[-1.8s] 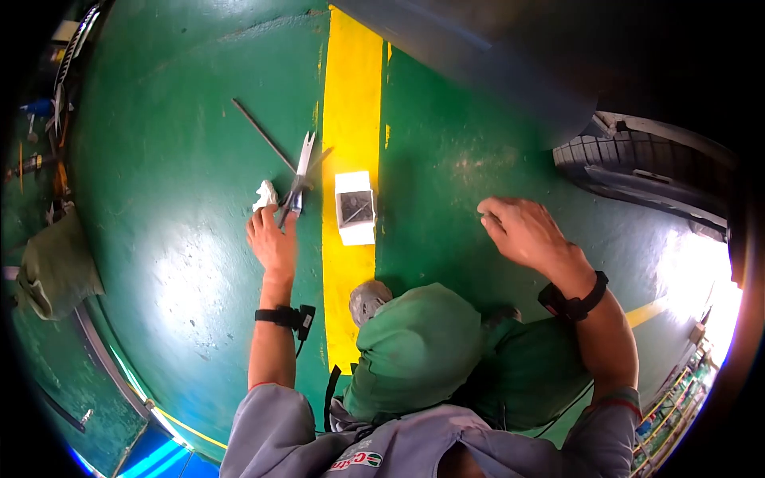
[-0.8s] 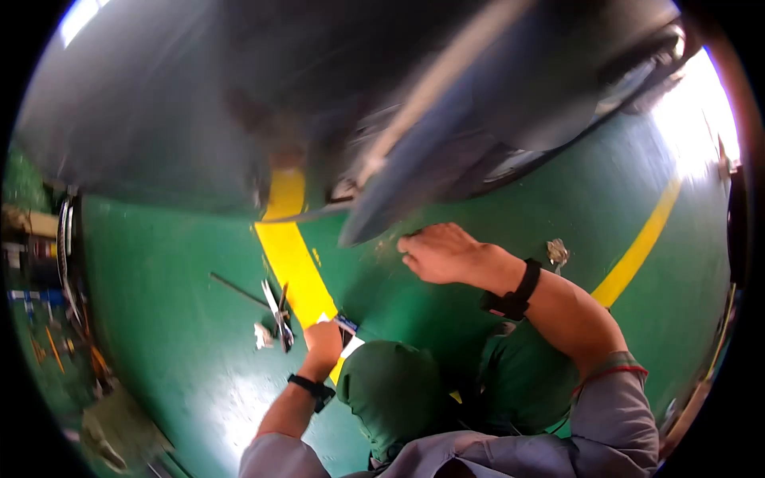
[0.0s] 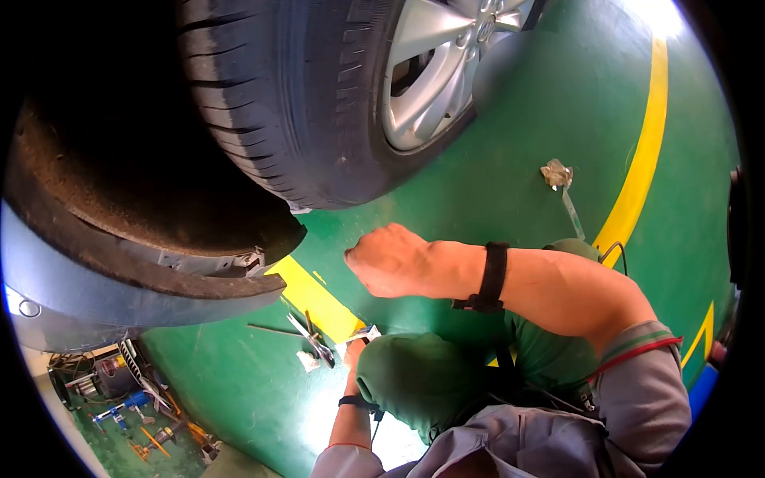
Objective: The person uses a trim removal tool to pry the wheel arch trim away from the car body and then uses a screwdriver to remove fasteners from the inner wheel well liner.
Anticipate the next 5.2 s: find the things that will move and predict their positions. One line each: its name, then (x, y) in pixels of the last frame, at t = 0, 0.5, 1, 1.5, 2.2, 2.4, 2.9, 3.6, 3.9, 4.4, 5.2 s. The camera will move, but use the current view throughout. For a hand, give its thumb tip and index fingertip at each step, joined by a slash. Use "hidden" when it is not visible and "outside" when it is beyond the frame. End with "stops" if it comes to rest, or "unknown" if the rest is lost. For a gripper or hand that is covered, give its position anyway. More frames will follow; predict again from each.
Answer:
small white cardboard box of screws: (361, 338) (363, 340) (336, 336) (342, 326) stops
small L-shaped metal key tool: hidden hidden hidden hidden hidden hidden (297, 240) (206, 234) (193, 230) hidden hidden
left hand: (371, 338)/(366, 337) (371, 337)/(359, 334) (333, 334)/(325, 330) (345, 327)/(339, 332) (319, 327)/(319, 332) (330, 299)/(330, 299) (338, 272)/(327, 261) (262, 299)/(309, 307) (255, 297)/(291, 297) (249, 295)/(284, 296) (258, 295)/(282, 282)
right hand: (373, 269)/(374, 263) (377, 265)/(374, 260) (375, 253)/(378, 250) (360, 243)/(367, 239) (335, 294)/(325, 279) (347, 297)/(327, 281) (330, 249)/(320, 238) (229, 244)/(213, 225) (212, 229)/(216, 230) (210, 230)/(211, 231) (202, 225)/(202, 226)

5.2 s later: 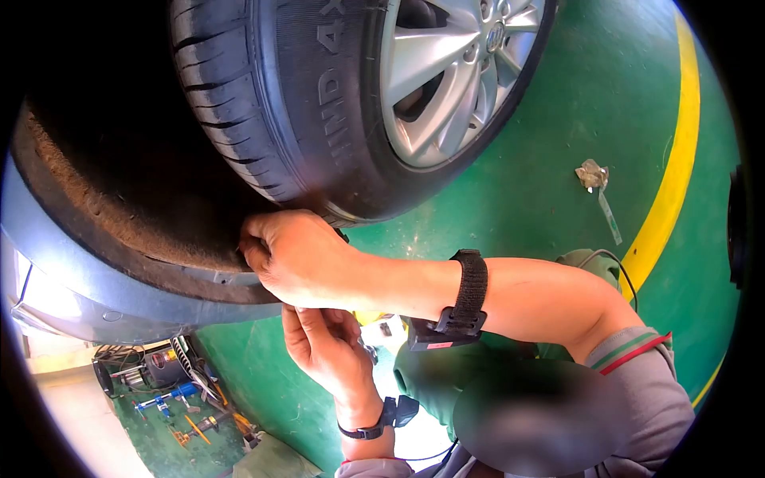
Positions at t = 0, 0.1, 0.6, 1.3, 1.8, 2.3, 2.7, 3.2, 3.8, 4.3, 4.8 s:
left hand: (295, 297)/(315, 287) (299, 296)/(319, 286) (353, 270)/(337, 257) (320, 272)/(312, 244) (319, 263)/(308, 252) (345, 239)/(350, 242) (422, 251)/(433, 255) (435, 256)/(446, 264) (439, 275)/(446, 275) (441, 270)/(448, 280) (458, 279)/(460, 288)
right hand: (251, 244)/(251, 243) (250, 245)/(251, 245) (249, 242)/(252, 246) (237, 244)/(258, 238) (240, 229)/(273, 255) (243, 233)/(247, 248) (238, 233)/(230, 233) (233, 245)/(228, 239) (222, 223)/(218, 220) (169, 199)/(167, 218) (266, 289)/(275, 273)

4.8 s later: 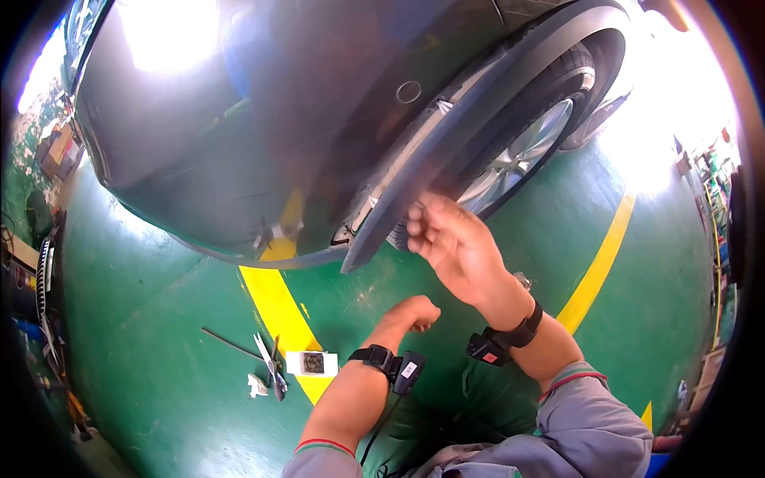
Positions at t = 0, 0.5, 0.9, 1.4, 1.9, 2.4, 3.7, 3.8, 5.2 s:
left hand: (432, 314)/(427, 324) (425, 321)/(422, 327) (419, 322)/(416, 328) (424, 323)/(419, 329) (422, 323)/(413, 331) (437, 318)/(420, 326) (424, 329)/(421, 329) (422, 329)/(420, 329) (425, 327)/(414, 331)
right hand: (436, 205)/(418, 206) (375, 222)/(372, 226) (370, 188)/(367, 195) (398, 116)/(392, 123) (438, 109)/(427, 110) (420, 216)/(410, 216) (396, 125)/(394, 128) (396, 124)/(391, 125) (384, 165)/(371, 168)

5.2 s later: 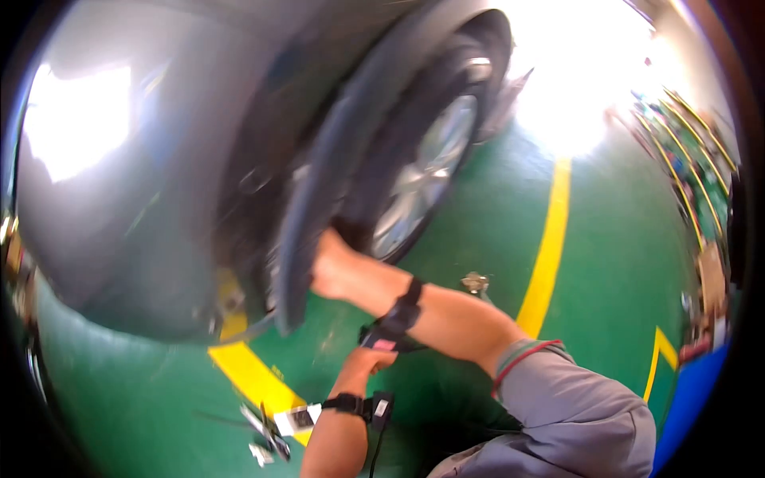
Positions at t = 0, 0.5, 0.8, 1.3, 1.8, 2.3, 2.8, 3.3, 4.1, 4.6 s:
right hand: (286, 230)/(274, 237) (269, 223)/(259, 211) (273, 221)/(265, 213) (284, 234)/(272, 206) (318, 233)/(304, 238) (303, 278)/(300, 278) (287, 209)/(276, 211) (298, 250)/(289, 235) (298, 258)/(287, 250) (292, 244)/(282, 244)

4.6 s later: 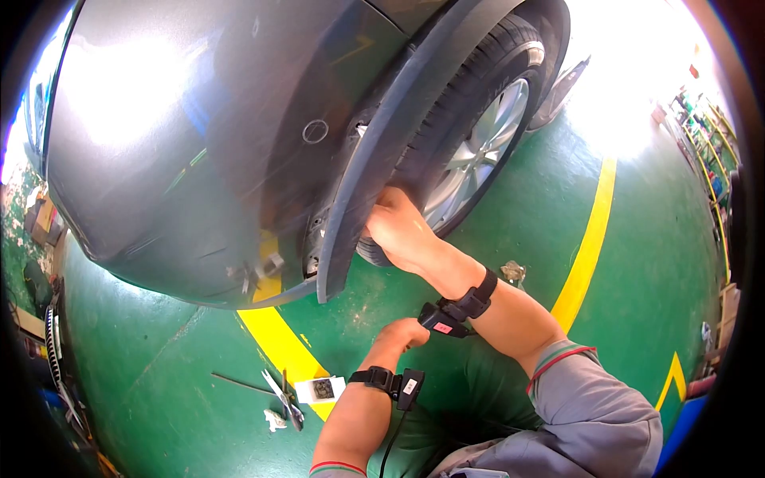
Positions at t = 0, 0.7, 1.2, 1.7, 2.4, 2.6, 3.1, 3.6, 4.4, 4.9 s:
small L-shaped metal key tool: hidden (382, 218) (373, 237) (364, 254) hidden hidden hidden hidden hidden hidden
right hand: (341, 208)/(331, 208) (344, 220)/(334, 206) (356, 206)/(336, 198) (352, 223)/(334, 206) (353, 212)/(332, 203) (352, 215)/(335, 211) (355, 210)/(348, 207) (353, 202)/(350, 197) stops

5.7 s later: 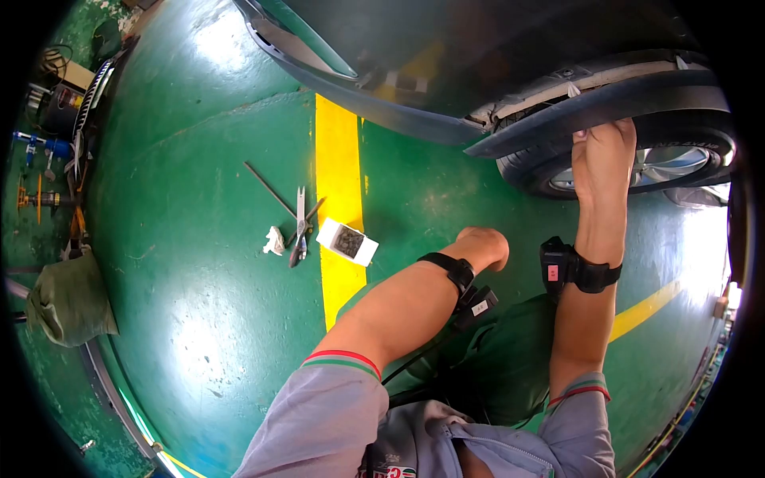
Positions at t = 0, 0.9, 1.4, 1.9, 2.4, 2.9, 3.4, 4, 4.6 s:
small L-shaped metal key tool: hidden hidden hidden hidden hidden hidden (424, 209) (506, 203) hidden
left hand: (483, 258)/(481, 259) (484, 258)/(484, 259) (485, 260)/(485, 261) (485, 259)/(485, 261) (485, 259)/(486, 261) (487, 269)/(487, 267) (475, 300)/(477, 291) (476, 290)/(479, 282) (487, 264)/(494, 259)
right hand: (587, 96)/(583, 86) (586, 97)/(585, 87) (587, 97)/(586, 87) (584, 100)/(586, 94) (584, 101)/(585, 95) (565, 124)/(563, 129) (411, 210)/(413, 200) (502, 176)/(489, 178) (648, 92)/(633, 84)

